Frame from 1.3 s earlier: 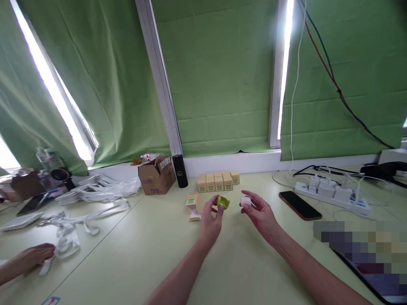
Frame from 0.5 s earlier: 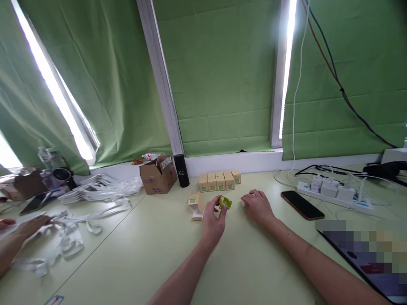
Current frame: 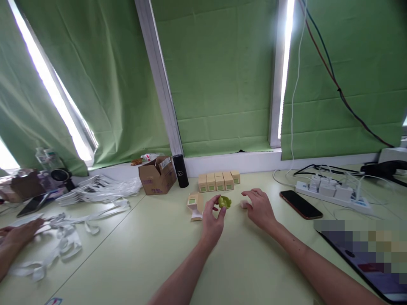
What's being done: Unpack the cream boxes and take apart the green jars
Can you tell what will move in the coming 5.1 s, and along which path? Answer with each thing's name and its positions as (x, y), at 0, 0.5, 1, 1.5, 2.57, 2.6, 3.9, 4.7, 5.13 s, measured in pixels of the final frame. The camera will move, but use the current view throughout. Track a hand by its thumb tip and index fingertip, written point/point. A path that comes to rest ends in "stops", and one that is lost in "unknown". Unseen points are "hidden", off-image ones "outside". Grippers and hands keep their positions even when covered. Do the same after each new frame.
green square jar lid: (225, 202) (230, 204) (235, 208) (237, 208) (236, 212) (236, 212) (234, 209) (234, 213) (234, 214)
left hand: (224, 206)/(220, 196) (232, 210)/(225, 200) (236, 211)/(236, 213) (228, 210)/(230, 203) (230, 213)/(230, 212) (230, 213)/(230, 212) (233, 216)/(232, 202) (236, 217)/(237, 205) (236, 218)/(239, 207)
right hand: (250, 204)/(242, 195) (236, 216)/(236, 201) (236, 214)/(237, 202) (237, 215)/(238, 203) (237, 218)/(234, 206) (237, 219)/(234, 206) (240, 215)/(235, 202) (240, 212)/(232, 212) (241, 210)/(236, 213)

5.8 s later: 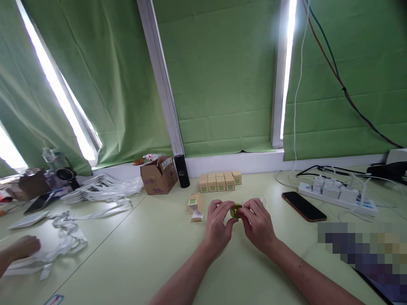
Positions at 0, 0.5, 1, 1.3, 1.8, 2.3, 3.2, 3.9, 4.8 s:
green square jar lid: (235, 211) (229, 207) (217, 198) (214, 200) (212, 200) (209, 193) (216, 206) stops
tiny yellow lid insert: hidden (237, 208) hidden hidden hidden (224, 206) stops
left hand: (235, 217)/(237, 204) (227, 212)/(227, 201) (216, 200)/(214, 201) (209, 196)/(213, 203) (208, 196)/(210, 204) (209, 195)/(209, 200) (212, 211)/(215, 211) (211, 211)/(214, 207) (225, 217)/(229, 207)
right hand: (241, 211)/(237, 216) (243, 213)/(237, 214) (240, 203)/(236, 206) (230, 204)/(227, 208) (228, 216)/(226, 217) (231, 230)/(228, 232) (230, 230)/(227, 232) (230, 230)/(226, 232) (238, 212)/(235, 216)

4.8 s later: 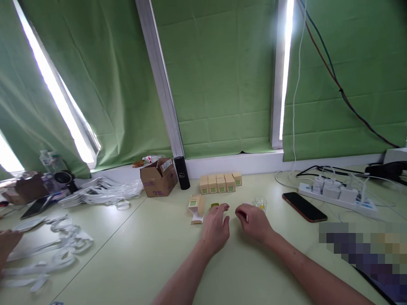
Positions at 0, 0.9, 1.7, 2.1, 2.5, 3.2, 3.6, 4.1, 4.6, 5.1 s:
tan cream box with green label: (237, 180) (237, 179) (241, 179) (241, 199) (240, 220) (240, 220) (240, 219) (241, 219) (237, 213) (239, 212)
left hand: (226, 218)/(231, 208) (232, 232)/(237, 230) (232, 230)/(236, 229) (227, 219)/(228, 202) (234, 228)/(233, 204) (229, 227)/(231, 205) (235, 229)/(232, 204) (236, 228)/(235, 210) (232, 223)/(232, 207) (228, 217)/(236, 213)
right hand: (239, 214)/(236, 217) (242, 183)/(237, 171) (243, 181)/(242, 174) (241, 203)/(242, 187) (244, 228)/(241, 208) (251, 217)/(247, 208) (253, 214)/(249, 207) (254, 211)/(252, 204) (251, 209)/(250, 214) (251, 211)/(249, 206)

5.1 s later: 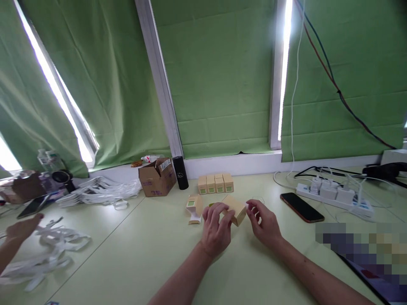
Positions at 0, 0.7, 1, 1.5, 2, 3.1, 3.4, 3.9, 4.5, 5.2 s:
tan cream box with green label: (237, 212) (234, 211) (236, 212) (237, 213) (239, 213) (239, 216) (238, 216) (235, 214) (233, 211) (224, 200)
left hand: (225, 217)/(233, 213) (230, 220)/(238, 211) (232, 221)/(239, 210) (234, 222)/(238, 210) (234, 225)/(236, 210) (237, 228)/(236, 205) (235, 228)/(236, 205) (232, 225)/(238, 203) (228, 221)/(238, 202) (220, 210)/(218, 193)
right hand: (249, 211)/(247, 206) (244, 222)/(242, 204) (244, 222)/(243, 205) (242, 217)/(244, 204) (250, 211)/(246, 203) (252, 214)/(242, 209) (251, 213)/(246, 207) (245, 213)/(243, 213) (245, 207)/(245, 210) (253, 202)/(253, 207)

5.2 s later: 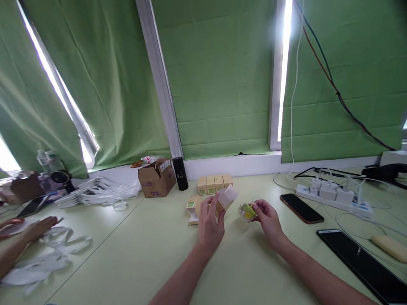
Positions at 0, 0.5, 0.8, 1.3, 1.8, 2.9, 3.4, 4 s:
tan cream box with green label: (224, 201) (222, 202) (222, 205) (232, 209) (240, 203) stops
clear cream jar with green lid: (249, 213) (241, 227) (240, 229) stops
left hand: (220, 211)/(218, 194) (216, 202)/(215, 197) (216, 203)/(219, 200) (224, 207)/(228, 203) (229, 214)/(228, 200) (233, 217)/(231, 203) (233, 223)/(230, 203) (230, 217)/(231, 206)
right hand: (253, 202)/(253, 208) (241, 217)/(243, 222) (240, 219)/(240, 222) (240, 214)/(238, 211) (247, 206)/(242, 206) (240, 212)/(240, 204) (242, 209)/(240, 206) (245, 206)/(242, 205)

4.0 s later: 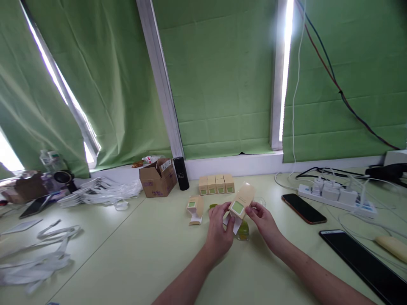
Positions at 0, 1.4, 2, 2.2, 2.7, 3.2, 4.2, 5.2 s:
tan cream box with green label: (240, 204) (247, 217) (230, 203) (239, 215) (210, 187) (171, 195) (184, 205) hidden
left hand: (231, 217)/(232, 206) (226, 208)/(227, 207) (223, 210)/(223, 208) (221, 212)/(227, 213) (204, 197)/(200, 193) (166, 200)/(163, 195) (182, 207)/(180, 203) (200, 209)/(201, 200)
right hand: (247, 206)/(243, 205) (248, 205)/(246, 207) (256, 203)/(249, 203) stops

